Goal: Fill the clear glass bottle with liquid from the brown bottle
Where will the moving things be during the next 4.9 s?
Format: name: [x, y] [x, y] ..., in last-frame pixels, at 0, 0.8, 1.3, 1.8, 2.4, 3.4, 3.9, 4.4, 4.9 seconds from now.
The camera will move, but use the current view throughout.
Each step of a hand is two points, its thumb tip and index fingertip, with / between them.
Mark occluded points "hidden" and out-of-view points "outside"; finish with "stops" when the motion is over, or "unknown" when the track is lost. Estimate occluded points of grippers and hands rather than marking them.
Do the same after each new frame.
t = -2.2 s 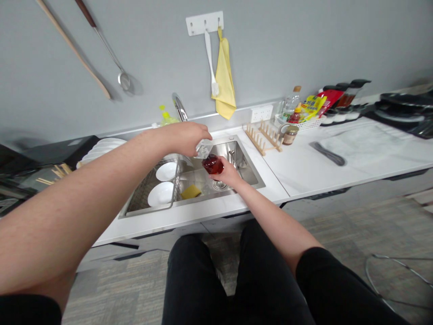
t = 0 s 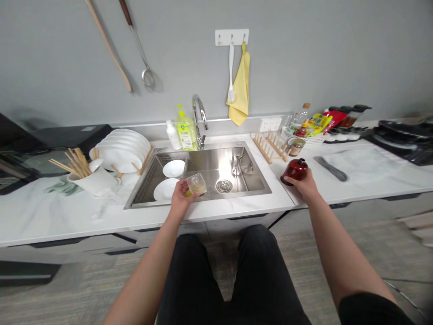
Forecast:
clear glass bottle: [196, 186] [211, 202] [220, 195] [222, 197] [226, 199] stops
white pump cap: [99, 212] [99, 212] [99, 212] [96, 216] [205, 190] [218, 194] stops
left hand: [200, 193]/[188, 182] [158, 211]/[155, 201] [100, 212]/[83, 219] [111, 209]/[100, 214] [208, 192]/[207, 187] [222, 197]/[220, 194] [221, 197]/[221, 192] [217, 201]/[224, 192] [220, 198]/[221, 193]
right hand: [286, 177]/[301, 166] [209, 212]/[215, 191] [218, 206]/[224, 189] [218, 208]/[223, 191] [218, 210]/[222, 191] stops

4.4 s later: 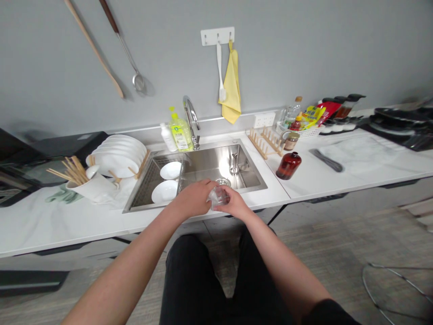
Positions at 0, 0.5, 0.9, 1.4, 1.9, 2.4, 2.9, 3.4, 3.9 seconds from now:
clear glass bottle: [218, 198] [218, 199] [218, 199] [218, 198] [218, 199] [199, 200] [96, 224] [96, 215] [96, 215]
white pump cap: [212, 195] [212, 193] [211, 192] [213, 192] [212, 193] [198, 194] [91, 222] [89, 212] [89, 212]
left hand: [211, 199]/[218, 190] [214, 196]/[215, 191] [215, 195]/[213, 185] [214, 194]/[217, 184] [217, 195]/[211, 186] [203, 209]/[195, 190] [115, 217]/[91, 225] [117, 215]/[90, 218] [170, 194]/[164, 188]
right hand: [212, 210]/[216, 191] [212, 210]/[215, 191] [212, 209]/[216, 191] [212, 209]/[216, 191] [212, 209]/[216, 190] [198, 213]/[201, 190] [236, 192]/[239, 187] [240, 192]/[242, 189] [280, 171]/[305, 162]

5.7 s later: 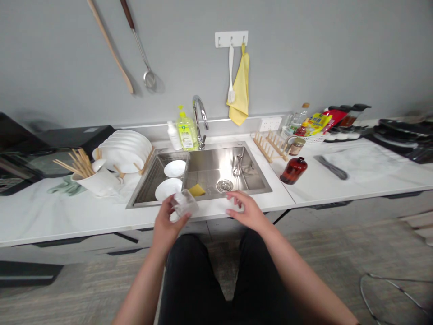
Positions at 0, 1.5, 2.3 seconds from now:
clear glass bottle: [184, 205] [217, 211] [217, 211]
white pump cap: [179, 199] [213, 205] [213, 205]
left hand: [188, 212]/[175, 196] [220, 211]/[207, 188] [218, 211]/[210, 189]
right hand: [228, 211]/[227, 194] [212, 227]/[216, 203] [212, 228]/[215, 203]

